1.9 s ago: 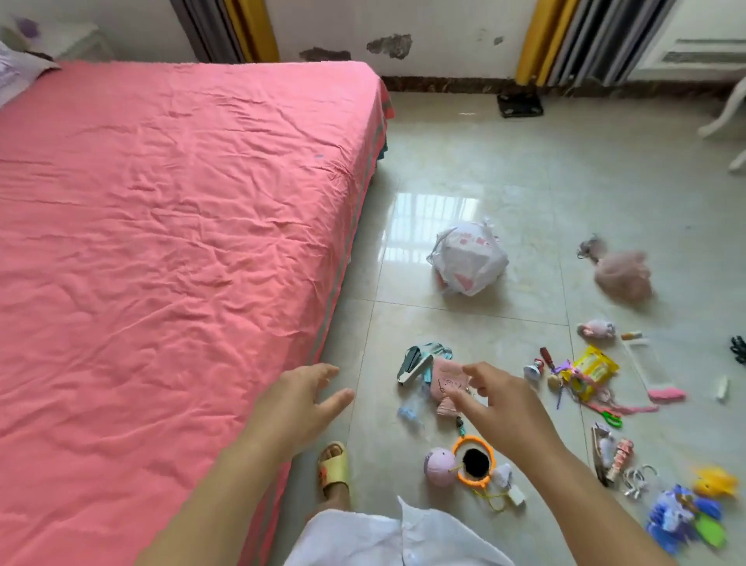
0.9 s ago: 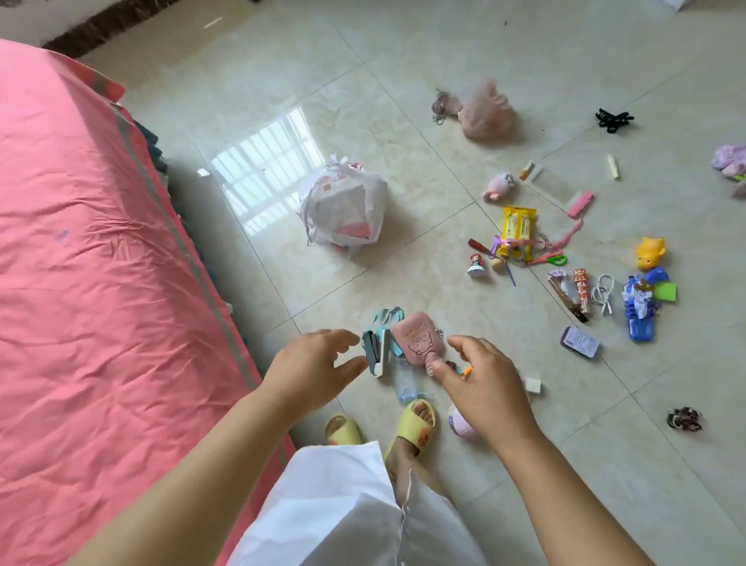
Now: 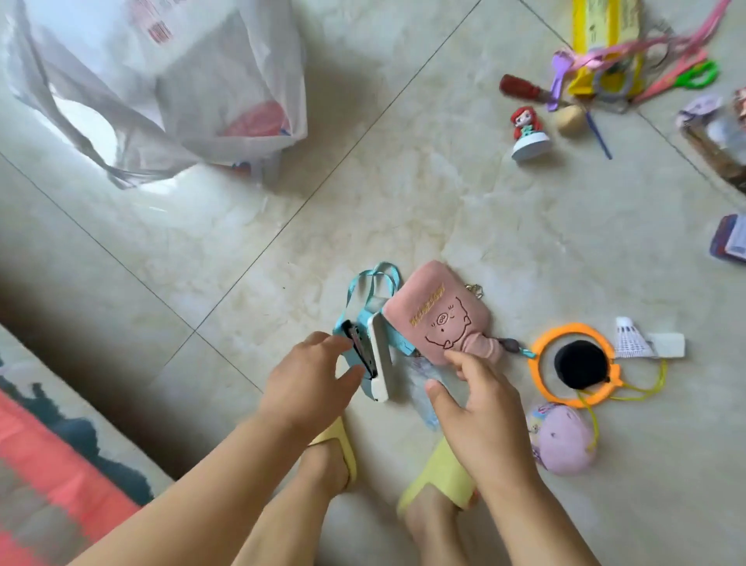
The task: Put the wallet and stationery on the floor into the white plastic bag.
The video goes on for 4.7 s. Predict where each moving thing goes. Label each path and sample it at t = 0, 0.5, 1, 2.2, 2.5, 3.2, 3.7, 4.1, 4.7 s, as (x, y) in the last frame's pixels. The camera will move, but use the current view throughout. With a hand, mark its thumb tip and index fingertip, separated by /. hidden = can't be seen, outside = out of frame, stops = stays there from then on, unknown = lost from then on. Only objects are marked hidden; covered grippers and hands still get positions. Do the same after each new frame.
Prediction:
gray and white stapler: (367, 354) (368, 344) (369, 346) (376, 325) (355, 304) outside outside outside outside
pink plush pig pouch: (438, 315) (438, 315) (437, 315) (428, 316) (435, 306) (278, 78) (254, 41) (229, 10) outside
white plastic bag: (163, 76) (163, 76) (163, 76) (163, 76) (163, 76) (163, 76) (163, 76) (163, 76) outside
left hand: (361, 357)/(355, 332) (394, 361)/(352, 331) (387, 369)/(360, 324) (390, 349)/(367, 297) (371, 329)/(343, 278) (47, 105)/outside outside outside outside
right hand: (428, 381)/(439, 350) (425, 364)/(439, 339) (428, 365)/(458, 329) (431, 354)/(480, 303) (444, 345)/(480, 286) (213, 109)/outside (222, 46)/outside (198, 1)/outside outside

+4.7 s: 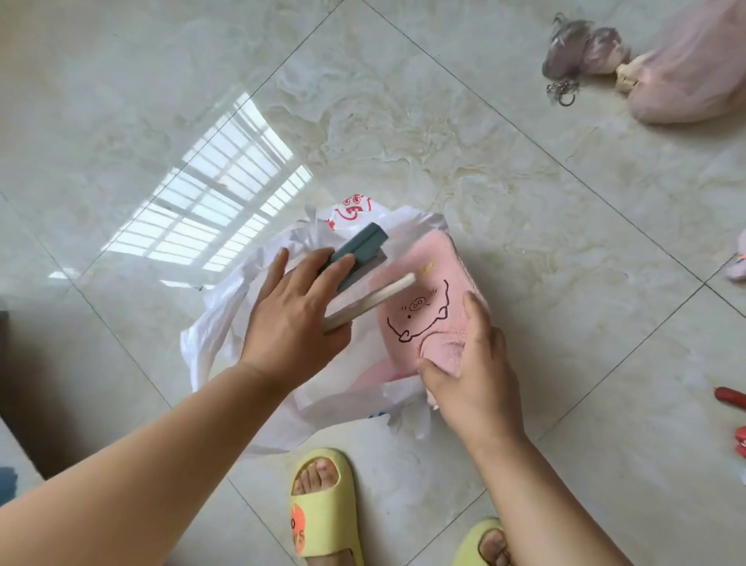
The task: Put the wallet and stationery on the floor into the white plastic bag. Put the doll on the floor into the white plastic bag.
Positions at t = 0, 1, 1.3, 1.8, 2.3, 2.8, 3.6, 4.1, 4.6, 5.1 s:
gray and white stapler: (360, 278) (334, 293) (353, 341) stops
pink plush pig pouch: (422, 303) (405, 336) (371, 334) (325, 283) stops
white plastic bag: (326, 333) (328, 303) (331, 297) (351, 295) (350, 303) (359, 313) (346, 307) (337, 299) stops
left hand: (337, 320)/(338, 258) (348, 361)/(354, 328) (297, 329)/(300, 270) (279, 301)/(299, 260) (304, 264)/(321, 238) (304, 265)/(295, 219) (302, 341)/(280, 264) (395, 381)/(392, 358) (704, 332)/(669, 255) outside
right hand: (419, 361)/(466, 288) (386, 389)/(432, 326) (358, 386)/(401, 325) (348, 318)/(379, 278) (341, 246)/(353, 202) (385, 233)/(387, 210) (371, 307)/(384, 249) (472, 385)/(483, 360) outside outside

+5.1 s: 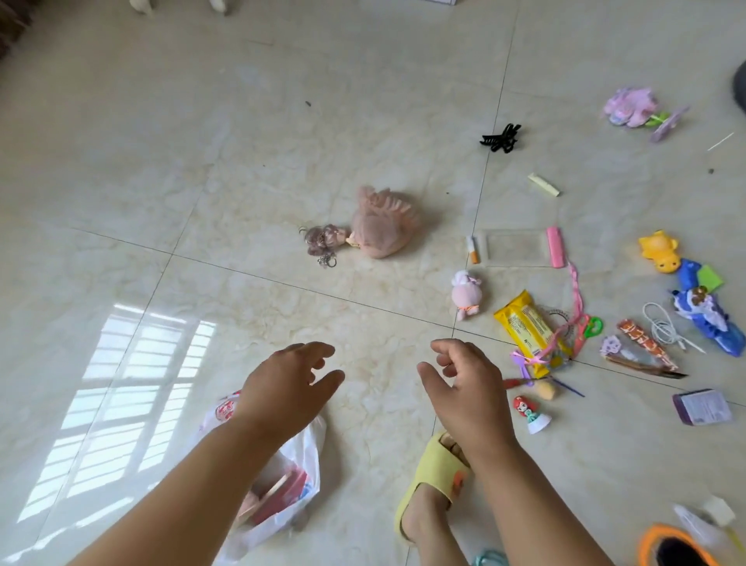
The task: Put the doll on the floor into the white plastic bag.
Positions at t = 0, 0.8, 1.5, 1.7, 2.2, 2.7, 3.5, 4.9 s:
doll in pink tulle dress: (369, 226) (369, 226) (386, 226) (402, 242) (334, 265) (175, 415) (143, 450) (233, 450)
small pink and white plush toy: (466, 293) (466, 293) (456, 289) (454, 281) (409, 282) (312, 378) (249, 445) (244, 452)
left hand: (342, 366)/(337, 342) (401, 263)/(385, 225) (383, 251)/(386, 221) (397, 259)/(402, 232) (345, 290)/(328, 264) (206, 437)/(159, 412) (170, 459)/(123, 453) (263, 482)/(217, 443)
right hand: (423, 361)/(430, 341) (461, 301)/(470, 290) (449, 297)/(464, 271) (448, 291)/(464, 263) (394, 299)/(416, 256) (304, 407)/(307, 343) (242, 473)/(246, 409) (243, 466)/(246, 439)

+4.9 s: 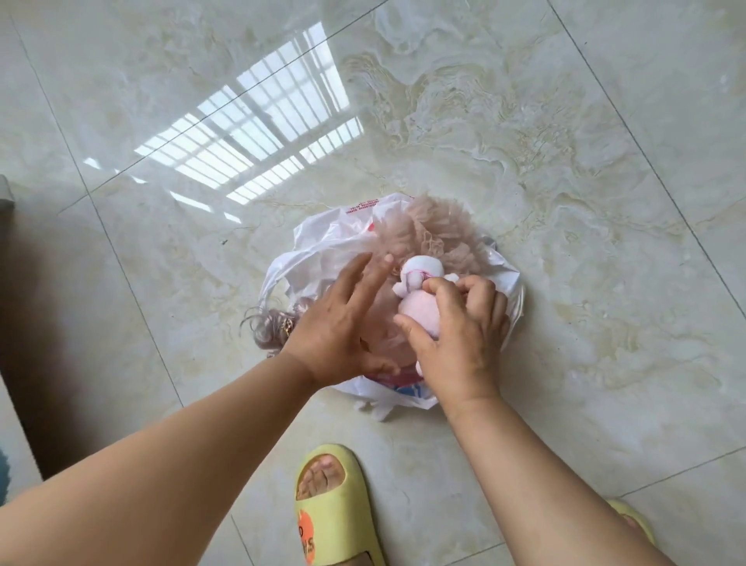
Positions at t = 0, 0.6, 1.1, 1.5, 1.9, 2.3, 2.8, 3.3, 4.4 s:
white plastic bag: (390, 303) (390, 303) (379, 310) (412, 289) (398, 284) (397, 277) (396, 265) (394, 245) (421, 226)
doll in pink tulle dress: (390, 280) (384, 276) (383, 260) (413, 247) (392, 272) (375, 266) (375, 266) (371, 242) (389, 203)
small pink and white plush toy: (420, 303) (437, 294) (418, 293) (434, 319) (436, 256) stops
left hand: (409, 364)/(395, 255) (454, 321)/(441, 254) (427, 318)/(415, 245) (432, 344)/(437, 276) (424, 259)/(416, 227) (315, 226)/(339, 170) (263, 183)/(276, 187) (296, 233)/(263, 193) (304, 218)/(286, 166)
right hand: (396, 316)/(426, 286) (483, 264)/(482, 240) (456, 235)/(462, 237) (529, 164)/(529, 173) (505, 188)/(511, 150) (443, 248)/(440, 180) (382, 274)/(373, 217) (338, 305)/(298, 280) (393, 235)/(381, 199)

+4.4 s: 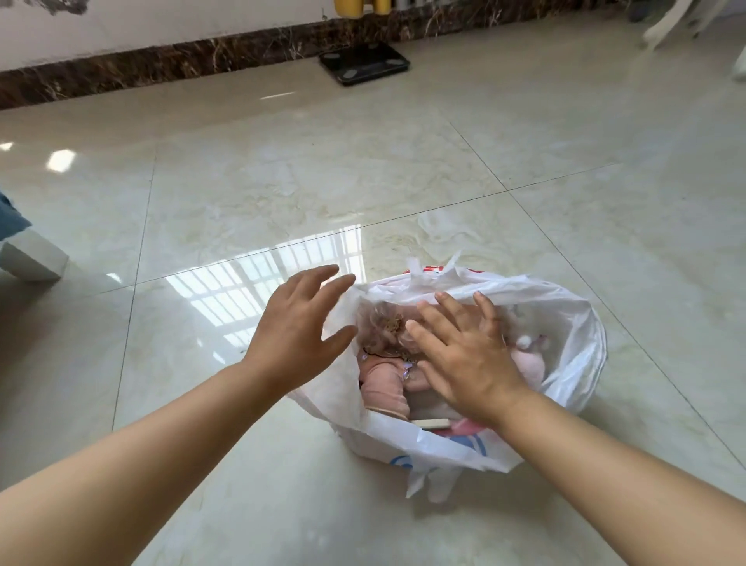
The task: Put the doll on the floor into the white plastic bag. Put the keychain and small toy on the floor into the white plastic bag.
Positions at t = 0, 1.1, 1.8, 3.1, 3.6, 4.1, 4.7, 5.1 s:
white plastic bag: (449, 368) (488, 348) stops
doll in pink tulle dress: (420, 341) (454, 348) stops
left hand: (355, 325)/(349, 281) outside unknown
right hand: (426, 366)/(419, 330) outside unknown

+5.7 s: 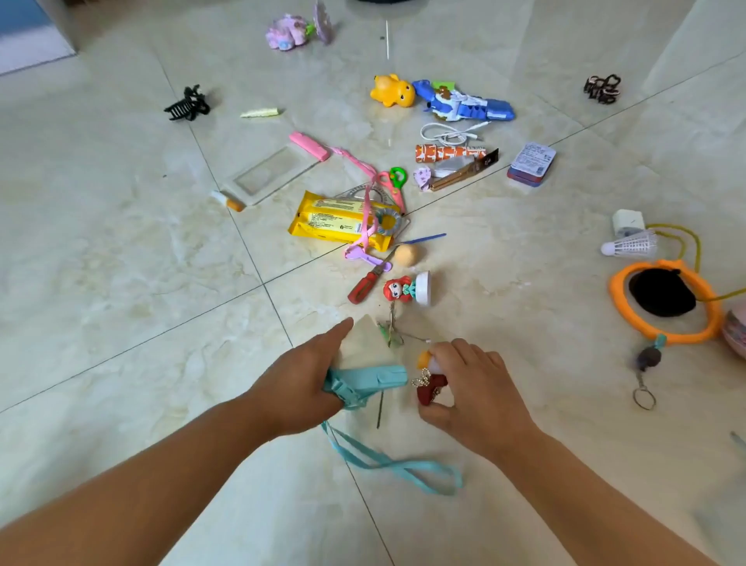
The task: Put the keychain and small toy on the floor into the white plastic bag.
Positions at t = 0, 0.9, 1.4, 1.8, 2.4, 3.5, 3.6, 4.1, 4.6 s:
clear phone pouch with teal clasp and strap: (368, 377) outside outside outside hidden hidden hidden hidden outside
small orange-capped bottle and red bow keychain: (430, 377) (24, 387) outside outside outside outside outside outside hidden
left hand: (348, 387)/(353, 310) outside outside outside unknown
right hand: (422, 402)/(427, 370) (27, 422)/(50, 373) outside outside outside unknown

